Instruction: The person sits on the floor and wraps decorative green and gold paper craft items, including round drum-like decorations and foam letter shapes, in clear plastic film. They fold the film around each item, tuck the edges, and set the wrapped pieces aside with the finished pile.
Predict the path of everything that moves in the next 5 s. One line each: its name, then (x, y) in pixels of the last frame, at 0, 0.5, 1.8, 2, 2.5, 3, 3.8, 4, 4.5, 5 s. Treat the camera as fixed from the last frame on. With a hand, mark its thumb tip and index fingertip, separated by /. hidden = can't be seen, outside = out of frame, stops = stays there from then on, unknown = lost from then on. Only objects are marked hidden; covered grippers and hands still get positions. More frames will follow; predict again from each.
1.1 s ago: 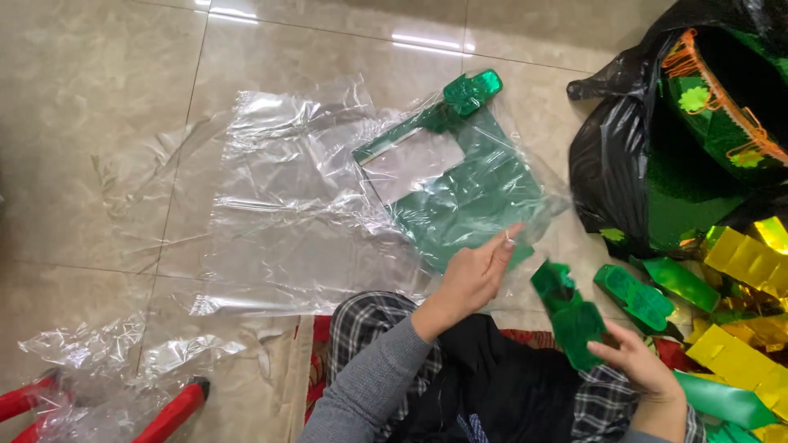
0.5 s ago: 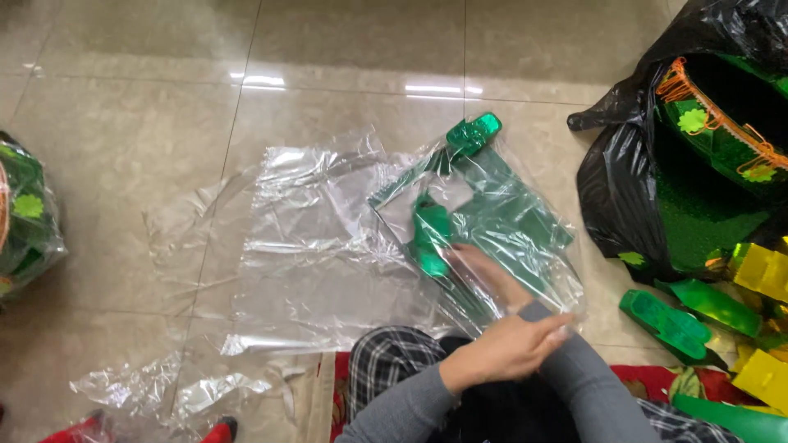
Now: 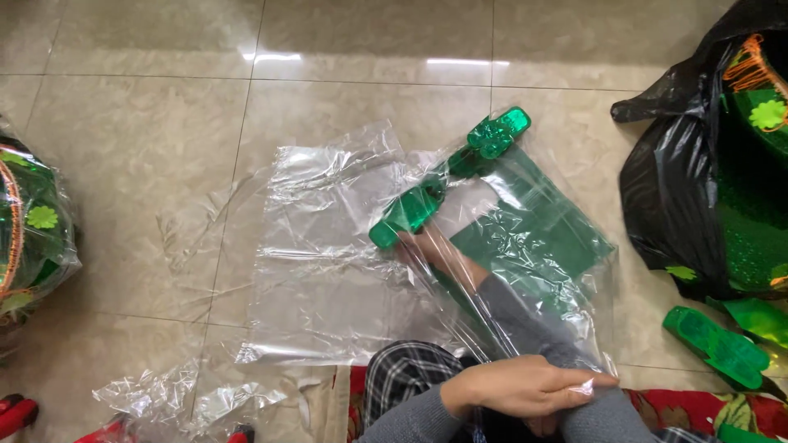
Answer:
green foil paper shoe: (408, 213) (402, 206) (391, 219) stops
gold foil ribbed strip: outside outside outside outside outside outside (511, 262) (530, 232) (524, 226) (524, 226)
clear plastic bag with green sheet: (511, 240) (519, 240) (566, 317) (577, 339) (571, 334) (561, 318) (524, 313) (533, 311) (537, 305) (576, 358)
left hand: (588, 397)/(618, 382) (585, 399)/(611, 391) (576, 371)/(581, 363) (584, 381)/(584, 366) (547, 373)/(547, 358) (536, 365)/(550, 364) (572, 430)/(590, 442) (564, 423)/(596, 420) (516, 379)/(540, 371) (555, 403)/(564, 385)
right hand: (477, 268)/(471, 257) (436, 228)/(432, 223) outside outside outside outside (534, 301)/(530, 299) (536, 273)/(537, 273) (614, 364)/(620, 350) outside

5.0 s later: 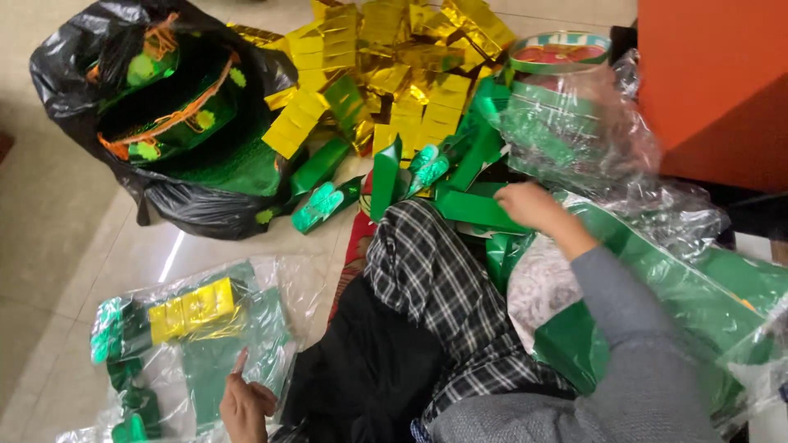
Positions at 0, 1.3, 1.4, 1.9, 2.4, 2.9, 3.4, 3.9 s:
red and green oval decoration: (560, 52) (342, 292) (331, 316) (243, 364) (213, 370) stops
green hat with orange fringe: (172, 121) (172, 121) (172, 121) (172, 121) (172, 121) (177, 121) (151, 99) (125, 168)
clear plastic bag with green sheet: (203, 351) (166, 386) (164, 392) (141, 408) (137, 394) (162, 355) (169, 356) (164, 365)
left hand: (232, 375)/(245, 351) (225, 387)/(240, 357) (229, 386)/(241, 355) (231, 389)/(240, 360) (214, 396)/(231, 365) (229, 350)/(255, 334) (235, 348)/(258, 337) (207, 364)/(184, 359)
right hand: (501, 194)/(496, 193) (361, 276)/(352, 269) (340, 293)/(335, 291) (265, 343)/(254, 338) (269, 311)/(265, 301) (194, 140)/(198, 136) (142, 82)/(147, 82) (135, 117)/(147, 119)

